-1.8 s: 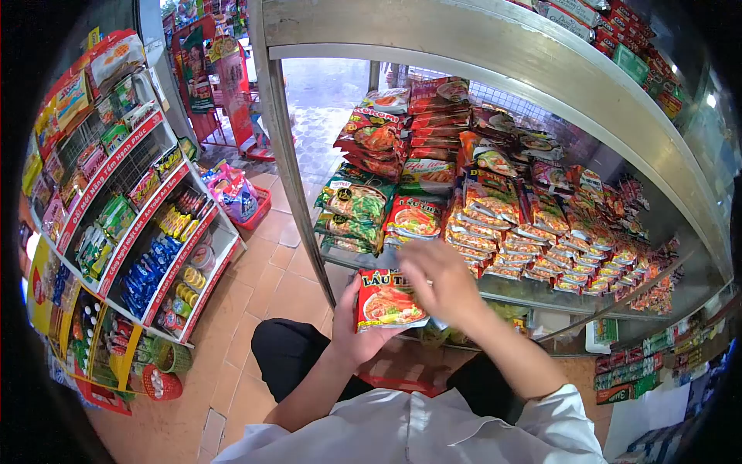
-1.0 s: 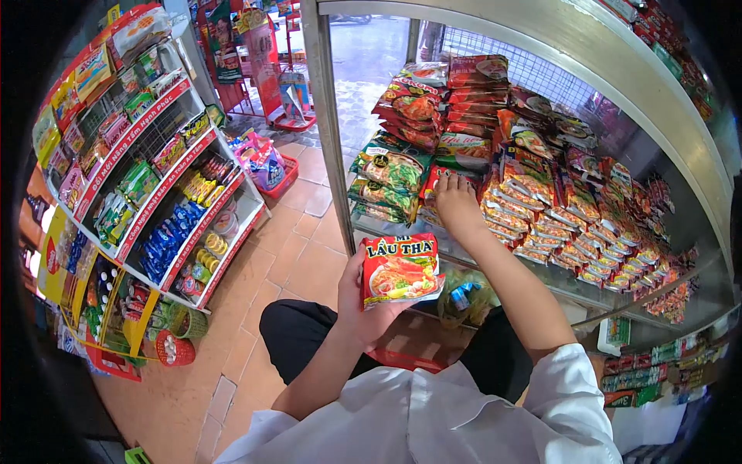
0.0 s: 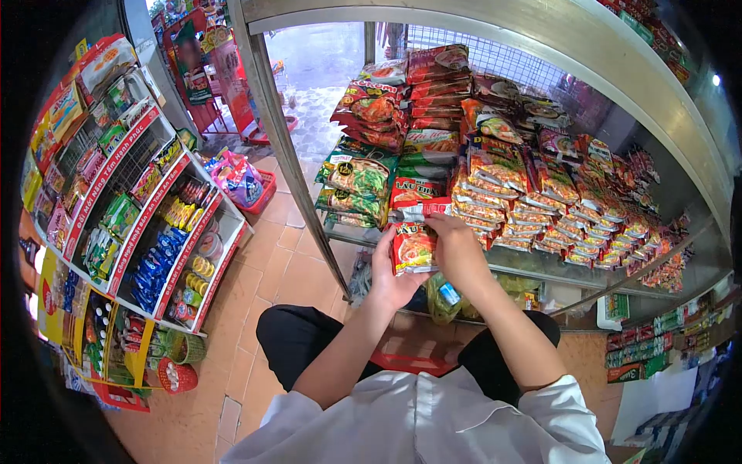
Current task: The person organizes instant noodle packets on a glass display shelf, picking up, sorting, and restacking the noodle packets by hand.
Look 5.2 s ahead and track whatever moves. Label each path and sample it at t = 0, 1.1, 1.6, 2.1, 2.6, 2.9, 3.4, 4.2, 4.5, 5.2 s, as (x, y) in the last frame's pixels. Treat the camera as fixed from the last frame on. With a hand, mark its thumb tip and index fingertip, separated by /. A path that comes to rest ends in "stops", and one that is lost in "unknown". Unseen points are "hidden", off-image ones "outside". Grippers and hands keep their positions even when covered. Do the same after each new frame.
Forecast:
red Lau Thai noodle packet: (412, 249) (398, 270) hidden hidden hidden hidden hidden hidden hidden hidden
red Lau Thai noodle packet: (420, 210) (408, 235) (399, 254) (394, 265) (394, 263) (394, 258) hidden hidden hidden hidden
red Lau Thai noodle packet: (416, 190) (416, 190) (416, 190) (411, 195) (412, 181) (418, 179) (405, 250) (377, 256) (395, 271) (381, 260)
red Lau Thai noodle packet: hidden hidden hidden hidden hidden (406, 201) (406, 201) (406, 201) (406, 200) (431, 231)
left hand: (391, 226)/(418, 223) (367, 220)/(414, 209) (352, 238)/(403, 227) (338, 253)/(393, 237) (342, 250)/(394, 237) (345, 244)/(393, 230) (362, 247)/(404, 232) (324, 259)/(368, 243) (343, 271)/(387, 256) (329, 262)/(373, 244)
right hand: (443, 239)/(429, 220) (432, 254)/(428, 233) (412, 294)/(405, 267) (410, 218)/(406, 193) (426, 200)/(425, 176) (433, 207)/(431, 172) (421, 289)/(408, 250) (413, 230)/(411, 203) (407, 215)/(410, 198) (423, 269)/(418, 249)

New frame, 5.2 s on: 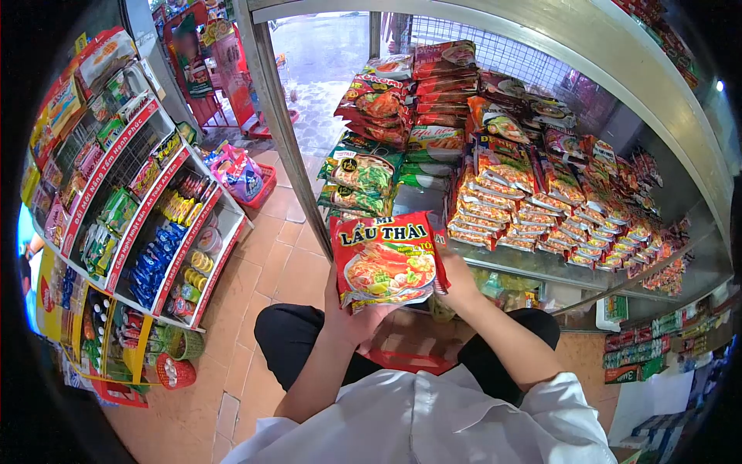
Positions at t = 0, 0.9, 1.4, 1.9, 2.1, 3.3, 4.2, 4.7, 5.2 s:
red Lau Thai noodle packet: (438, 232) (430, 259) (449, 261) (456, 255) (452, 252) (451, 68) (444, 85) (435, 91) (440, 93)
left hand: (333, 262)/(377, 243) (362, 258)/(405, 242) (392, 271)/(416, 250) (373, 267)/(388, 246) (389, 272)/(377, 238) (454, 101)/(414, 74) (439, 119)/(430, 72) (442, 150)/(436, 110) (445, 165)/(433, 113)
right hand: (427, 268)/(422, 248) (434, 301)/(431, 262) (436, 304)/(472, 244) (446, 296)/(462, 267) (438, 297)/(455, 264) (457, 95)/(475, 91) (456, 107)/(449, 79) (453, 100)/(446, 80) (514, 196)/(517, 173)

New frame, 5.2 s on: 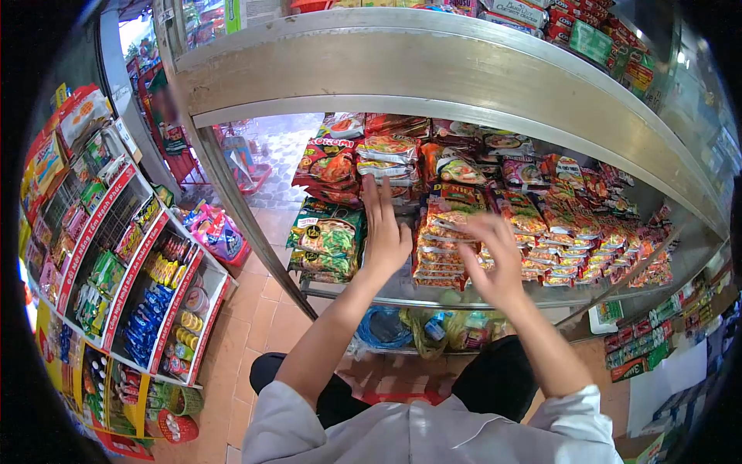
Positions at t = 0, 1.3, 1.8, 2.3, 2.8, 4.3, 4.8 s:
colorful De Nhat noodle packet: (459, 202) (459, 202) (459, 202) (458, 217) (441, 301) (461, 311) (462, 319)
colorful De Nhat noodle packet: hidden hidden hidden hidden (455, 220) (459, 221) (467, 276)
left hand: (400, 221)/(380, 175) (398, 388)/(398, 376) (383, 386)/(377, 378) (401, 365)/(403, 358) (396, 282)/(430, 281) (441, 226)/(442, 211) (452, 303)/(466, 284)
right hand: (463, 248)/(462, 226) (419, 356)/(412, 348) (479, 242)/(461, 238) (466, 226)/(447, 235) (448, 321)/(432, 341) (495, 316)/(471, 298) (494, 308)/(469, 289)

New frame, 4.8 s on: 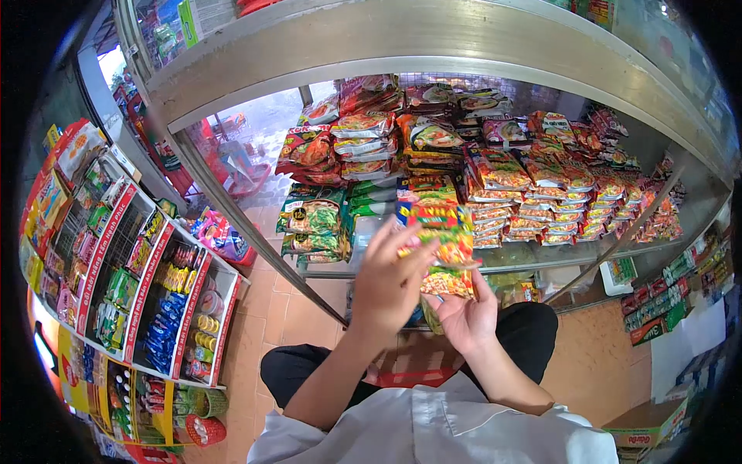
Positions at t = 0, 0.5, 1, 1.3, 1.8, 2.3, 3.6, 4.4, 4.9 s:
colorful De Nhat noodle packet: (436, 232) (438, 263) (437, 264) (444, 261) (446, 265) hidden hidden hidden hidden
colorful De Nhat noodle packet: (427, 191) (427, 191) (427, 191) (430, 199) (420, 189) (427, 248) (451, 252) hidden hidden
colorful De Nhat noodle packet: hidden hidden hidden hidden (420, 214) (420, 214) (422, 201) (441, 248) (453, 252)
left hand: (427, 262)/(436, 240) (433, 298)/(440, 274) (407, 252)/(406, 223) (417, 222)/(420, 193) (407, 191)/(403, 185) (424, 273)/(424, 255) (418, 224)/(412, 200) (432, 285)/(418, 247) (319, 228)/(353, 178)
right hand: (478, 266)/(451, 250) (491, 248)/(449, 243) (485, 253)/(448, 245) (492, 250)/(452, 244) (491, 254)/(455, 249) (492, 248)/(435, 239) (502, 245)/(461, 243) (495, 247)/(455, 242) (508, 252)/(463, 246)

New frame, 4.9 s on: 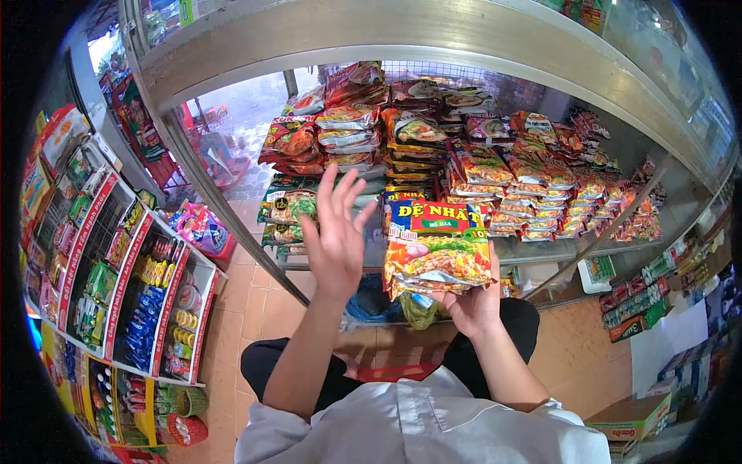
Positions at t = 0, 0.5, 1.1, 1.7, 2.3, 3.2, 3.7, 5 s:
colorful De Nhat noodle packet: (406, 196) (407, 200) (420, 180) (445, 235) (420, 250) (428, 256) (376, 263) (390, 232)
left hand: (306, 213)/(340, 166) (407, 227)/(403, 208) (406, 208)/(402, 177) (440, 287)/(400, 206) (364, 269)/(374, 244) (377, 283)/(380, 258) (323, 284)/(336, 263) (344, 244)/(354, 234)
right hand: (491, 243)/(446, 237) (496, 250)/(456, 242) (483, 251)/(445, 245) (476, 256)/(445, 246) (455, 272)/(435, 257) (470, 275)/(456, 258) (413, 278)/(397, 265) (412, 247)/(399, 243)

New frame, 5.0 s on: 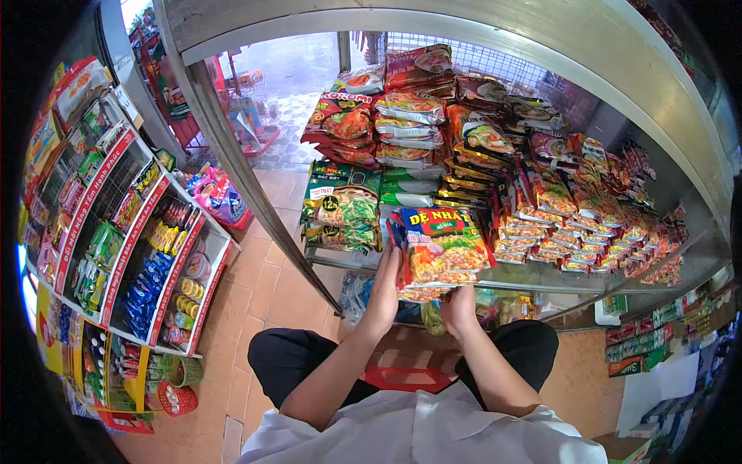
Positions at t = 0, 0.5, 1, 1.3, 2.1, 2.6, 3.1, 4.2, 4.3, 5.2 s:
colorful De Nhat noodle packet: (441, 244) (420, 228) (419, 229) (418, 226) (404, 226) (397, 224) (398, 199) (404, 189) stops
colorful De Nhat noodle packet: (460, 229) (460, 229) (460, 229) (460, 229) (460, 229) (460, 229) (460, 229) (460, 229) (460, 229) (456, 292)
left hand: (390, 252)/(399, 239) (372, 239)/(380, 231) (401, 285)/(368, 253) (419, 274)/(429, 242) (377, 245)/(351, 191) (395, 290)/(398, 261) (398, 266)/(405, 231) (402, 248)/(396, 238) (406, 252)/(399, 240) (407, 275)/(440, 276)
right hand: (461, 263)/(444, 255) (437, 264)/(441, 245) (442, 251)/(438, 242) (439, 257)/(437, 244) (398, 264)/(431, 230) (406, 266)/(426, 232) (409, 233)/(422, 207) (417, 220)/(440, 186) (430, 236)/(449, 204) (447, 322)/(444, 306)

